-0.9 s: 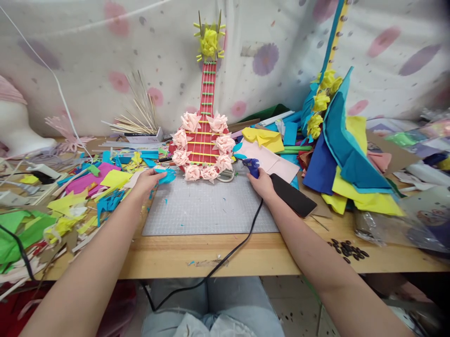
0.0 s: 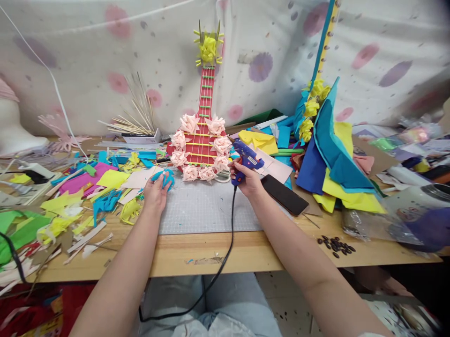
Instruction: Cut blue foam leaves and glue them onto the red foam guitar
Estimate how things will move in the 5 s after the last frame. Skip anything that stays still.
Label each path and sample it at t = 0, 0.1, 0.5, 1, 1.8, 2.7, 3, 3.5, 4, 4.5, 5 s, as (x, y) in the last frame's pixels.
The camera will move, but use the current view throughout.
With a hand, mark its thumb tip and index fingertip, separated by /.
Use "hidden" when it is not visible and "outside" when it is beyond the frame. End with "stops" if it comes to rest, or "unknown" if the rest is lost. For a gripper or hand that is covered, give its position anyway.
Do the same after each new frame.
blue hot glue gun: (246, 157) (238, 160) (196, 167) (251, 149) (222, 168) (243, 174) (235, 178) (227, 181) (227, 180) (231, 179) (227, 181)
small blue foam leaf: (159, 176) (161, 175) (168, 178) (168, 179) (195, 176) (190, 178) stops
left hand: (165, 175)/(161, 175) (169, 175)/(165, 175) (177, 179)/(172, 176) (174, 179)/(171, 173) (207, 182)/(202, 175) (198, 181)/(192, 179) (199, 183)/(192, 181) stops
right hand: (234, 164)/(235, 163) (227, 167)/(227, 164) (187, 177)/(187, 170) (240, 155)/(237, 147) (212, 177)/(209, 169) (232, 180)/(235, 184) (227, 184)/(230, 186) (221, 188)/(224, 188) (222, 186)/(224, 186) (224, 185)/(226, 184) (221, 189)/(222, 185)

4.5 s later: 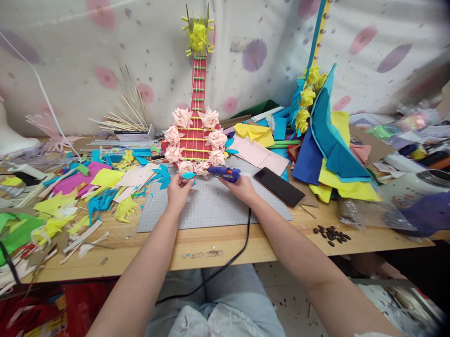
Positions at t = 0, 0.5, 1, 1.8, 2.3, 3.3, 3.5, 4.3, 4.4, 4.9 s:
blue hot glue gun: (226, 173) (222, 176) (224, 175) (248, 163) (222, 175) (222, 175) (222, 175) (266, 157) (266, 158) (248, 163)
small blue foam leaf: (188, 175) (187, 175) (188, 175) (185, 174) (186, 174) (186, 174) (186, 174) (153, 164) stops
left hand: (196, 179)/(189, 177) (195, 179)/(189, 177) (195, 179)/(189, 177) (193, 177)/(187, 176) (194, 177)/(188, 176) (194, 177)/(188, 175) (194, 177)/(188, 175) (163, 169)/(157, 166) (162, 172)/(157, 170) (160, 173)/(155, 170)
right hand: (219, 180)/(222, 178) (217, 184)/(218, 180) (219, 181)/(221, 179) (235, 167)/(236, 172) (216, 182)/(218, 182) (217, 181)/(220, 181) (217, 181)/(219, 181) (255, 157)/(256, 162) (255, 158)/(256, 163) (241, 167)/(244, 170)

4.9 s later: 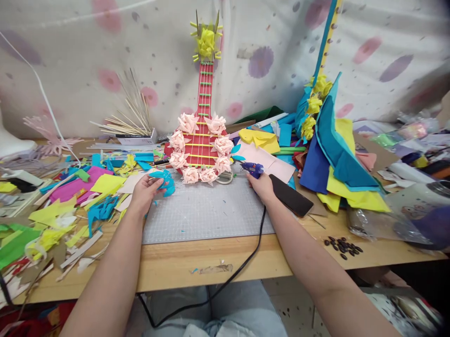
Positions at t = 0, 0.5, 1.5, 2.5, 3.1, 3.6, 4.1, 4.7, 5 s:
small blue foam leaf: (157, 174) (158, 177) (153, 178) hidden hidden hidden (170, 170) stops
right hand: (247, 173)/(250, 177) (253, 162)/(256, 156) (178, 178)/(182, 174) (183, 176)/(183, 172) (195, 177)/(191, 172) (202, 178)/(198, 176) (221, 179)/(213, 175) (241, 177)/(233, 176) (240, 177)/(233, 177)

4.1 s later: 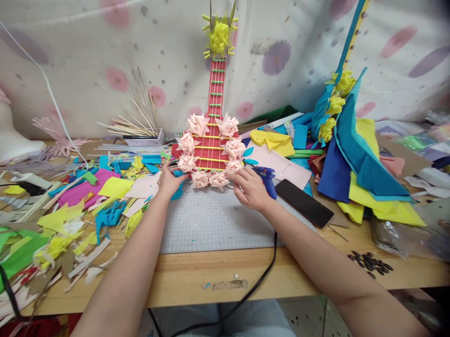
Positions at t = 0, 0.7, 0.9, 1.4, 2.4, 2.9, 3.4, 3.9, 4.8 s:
right hand: (235, 185)/(226, 181) (255, 182)/(246, 182) (254, 183)/(246, 183) (253, 183)/(244, 183) (253, 184)/(243, 183) (252, 184)/(243, 184) (249, 187)/(243, 183) stops

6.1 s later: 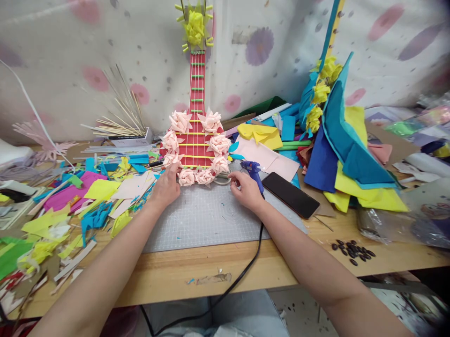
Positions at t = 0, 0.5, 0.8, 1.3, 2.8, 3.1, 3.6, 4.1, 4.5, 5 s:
blue hot glue gun: (252, 169) (252, 169) (252, 169) (252, 169) (252, 169) (252, 169) (252, 169) (252, 169) (253, 169) (237, 176)
red foam guitar with pink flowers: (195, 146) (195, 146) (195, 145) (194, 146) (174, 173) (174, 175) (176, 173) (181, 176) stops
left hand: (174, 184)/(181, 163) (151, 157)/(149, 156) (158, 152)/(156, 149) (156, 150)/(157, 146) (164, 209)/(160, 201) (172, 212)/(166, 206) (175, 202)/(165, 203) (148, 181)/(140, 178) (184, 187)/(194, 177) (181, 185)/(186, 171)
right hand: (233, 184)/(227, 179) (233, 182)/(229, 174) (224, 169)/(232, 155) (223, 164)/(235, 148) (203, 147)/(212, 140) (194, 145)/(203, 137) (196, 147)/(204, 137) (267, 156)/(267, 160) (247, 177)/(251, 177) (232, 186)/(238, 192)

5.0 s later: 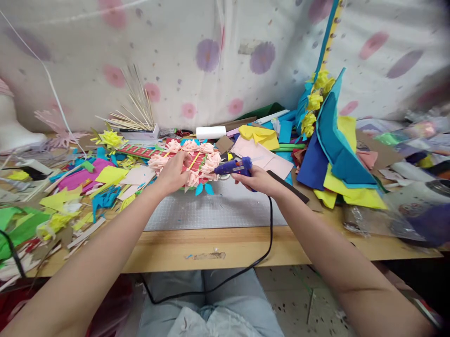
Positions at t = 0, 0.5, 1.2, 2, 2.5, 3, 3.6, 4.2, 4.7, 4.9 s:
blue hot glue gun: (236, 167) (220, 170) (218, 170) (218, 171) (217, 171) (223, 170) (227, 175) (224, 174) (221, 174) (220, 174)
left hand: (186, 173)/(191, 161) (187, 175)/(194, 162) (196, 178)/(203, 161) (197, 179)/(205, 163) (198, 179)/(206, 163) (199, 179)/(206, 163) (200, 194)/(205, 180) (194, 193)/(207, 180) (191, 191)/(202, 173) (189, 192)/(202, 171)
right hand: (231, 174)/(236, 182) (215, 179)/(220, 178) (214, 179)/(218, 176) (214, 181)/(221, 179) (213, 181)/(220, 179) (218, 180)/(223, 178) (222, 183)/(227, 185) (220, 183)/(222, 181) stops

